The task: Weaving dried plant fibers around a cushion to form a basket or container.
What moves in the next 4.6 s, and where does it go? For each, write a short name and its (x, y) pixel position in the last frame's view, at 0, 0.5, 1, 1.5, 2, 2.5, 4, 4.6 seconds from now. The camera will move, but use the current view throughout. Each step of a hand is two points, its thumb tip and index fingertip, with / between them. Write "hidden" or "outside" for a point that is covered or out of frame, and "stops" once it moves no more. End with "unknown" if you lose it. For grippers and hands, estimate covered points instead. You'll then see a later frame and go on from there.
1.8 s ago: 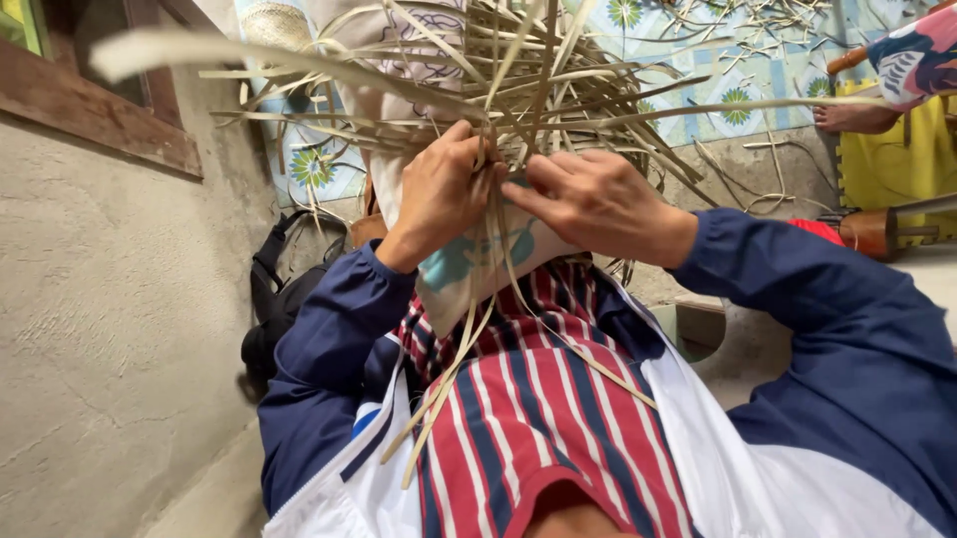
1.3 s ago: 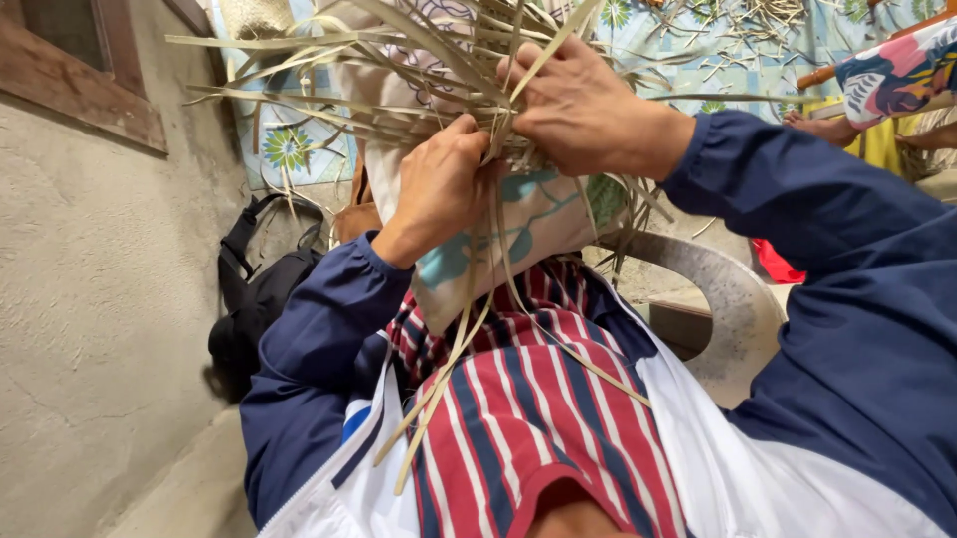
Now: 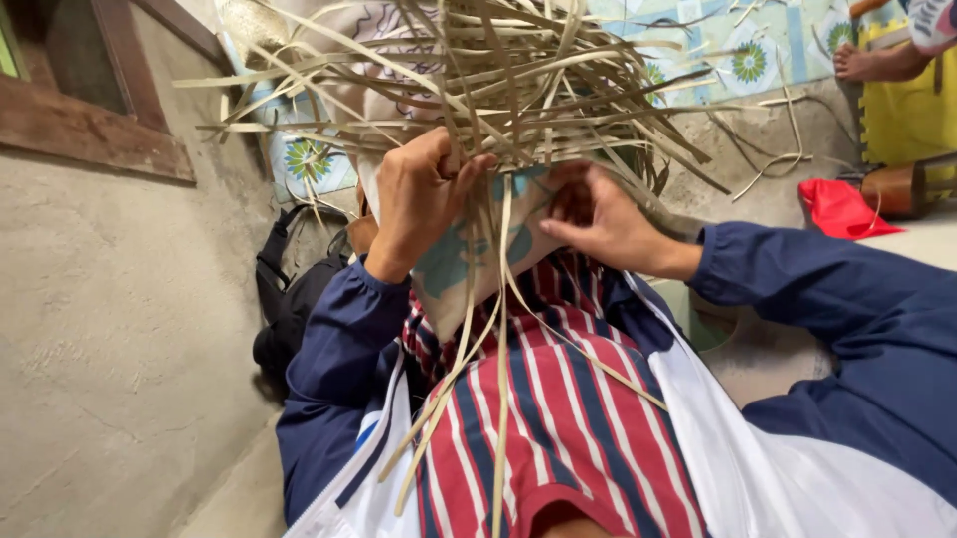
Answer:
woven basket of dried plant strips: (505, 90) (499, 72) (484, 67) (480, 59) (476, 62) (477, 58) (466, 88) (467, 87)
left hand: (500, 155)/(446, 177) (495, 178)/(451, 171) (489, 204)/(467, 177) (471, 171)/(459, 171) (472, 168)/(451, 173) (470, 166)/(458, 157) (449, 167)/(434, 147) (450, 168)/(427, 139)
right hand: (544, 226)/(552, 199) (513, 178)/(514, 108) (494, 163)/(507, 84) (484, 133)/(517, 122) (489, 141)/(519, 110) (483, 140)/(503, 135) (476, 214)/(472, 197) (492, 205)/(472, 186)

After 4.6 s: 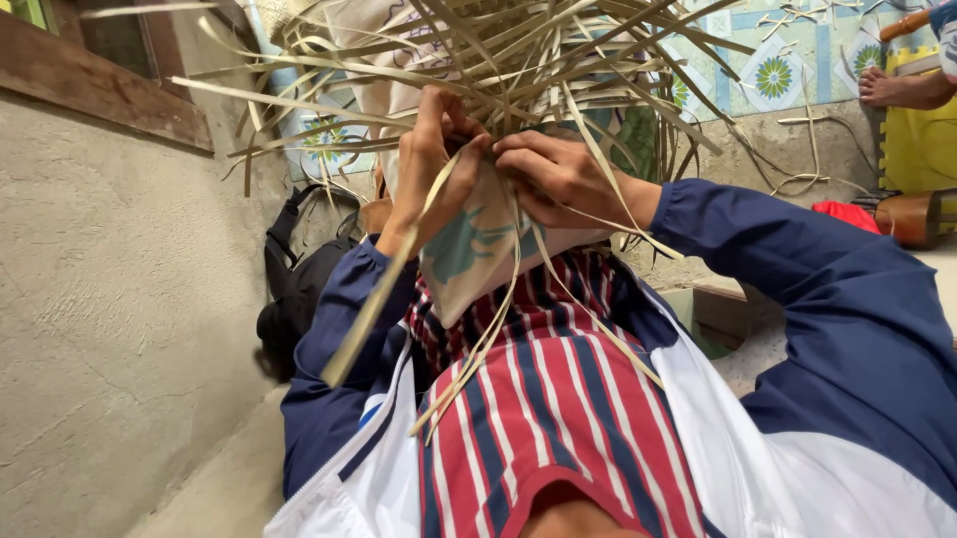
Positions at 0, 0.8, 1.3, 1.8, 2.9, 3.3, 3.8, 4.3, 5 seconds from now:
left hand: (482, 144)/(463, 111) (479, 148)/(461, 117) (492, 151)/(482, 138) (492, 148)/(503, 142) (497, 149)/(497, 145) (499, 149)/(498, 150) (501, 152)/(506, 141) (500, 155)/(507, 140) (509, 154)/(512, 142)
right hand: (520, 184)/(502, 162) (508, 181)/(499, 166) (523, 138)/(506, 128) (517, 149)/(505, 116) (516, 167)/(509, 155) (518, 154)/(511, 142) (524, 154)/(524, 92) (522, 161)/(519, 115) (531, 156)/(519, 133)

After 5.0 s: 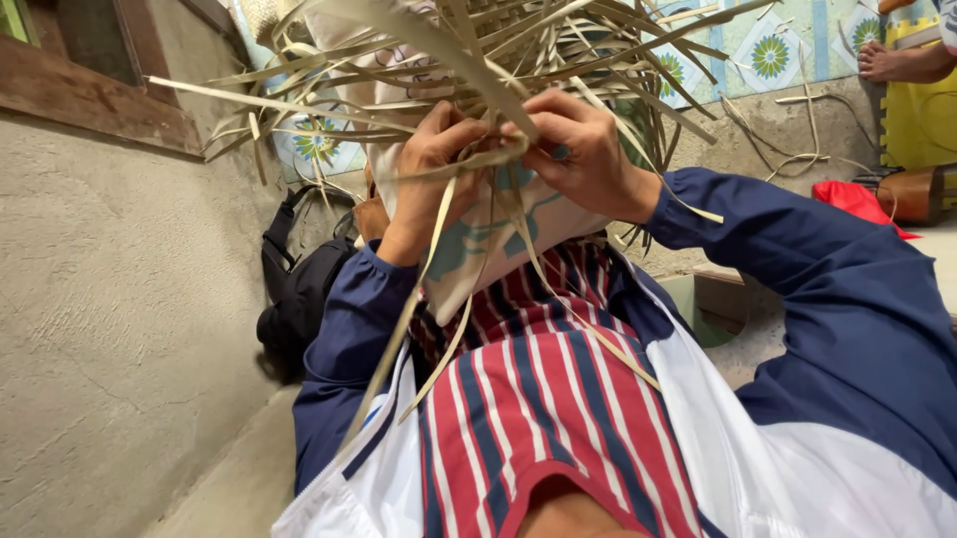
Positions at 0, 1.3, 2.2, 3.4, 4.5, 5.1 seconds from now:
woven basket of dried plant strips: (501, 57) (496, 57) (495, 53) (494, 37) (496, 48) (488, 47)
left hand: (495, 147)/(498, 134) (502, 142)/(495, 148) (501, 135)/(502, 131) (495, 137)/(489, 125) (488, 155)/(482, 150) (474, 149)/(466, 155)
right hand: (519, 148)/(504, 124) (519, 133)/(505, 118) (517, 144)/(528, 147) (505, 183)/(472, 125) (538, 144)/(528, 131) (519, 129)/(518, 130)

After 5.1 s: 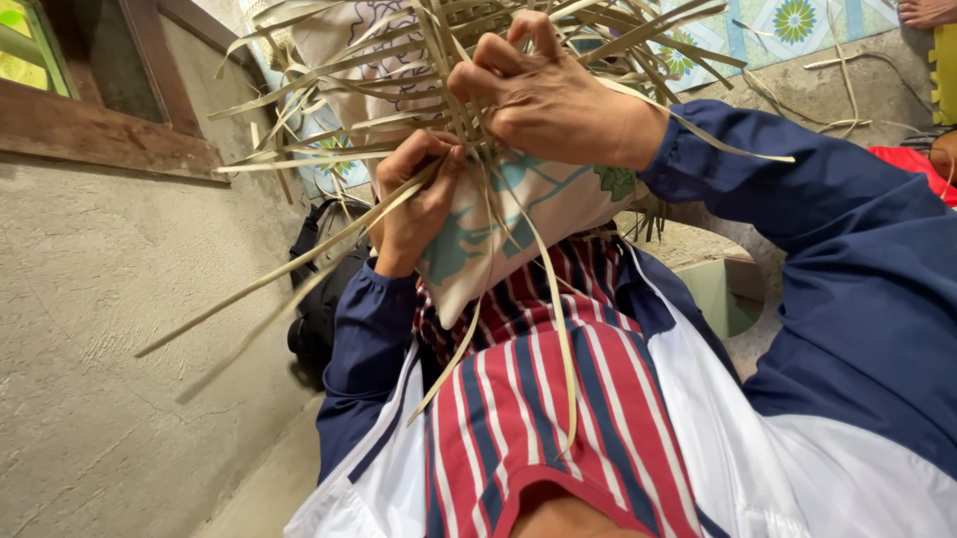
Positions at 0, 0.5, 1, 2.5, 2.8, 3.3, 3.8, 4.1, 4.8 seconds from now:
left hand: (466, 156)/(459, 163) (469, 155)/(449, 162) (461, 154)/(448, 146) (467, 160)/(455, 124) (474, 154)/(474, 141) stops
right hand: (510, 132)/(510, 133) (461, 145)/(494, 118) (457, 138)/(481, 118) (476, 114)/(481, 117) (476, 111)/(485, 112) (477, 147)/(498, 158) (503, 159)/(487, 158) (490, 129)/(492, 136) (497, 165)/(493, 177)

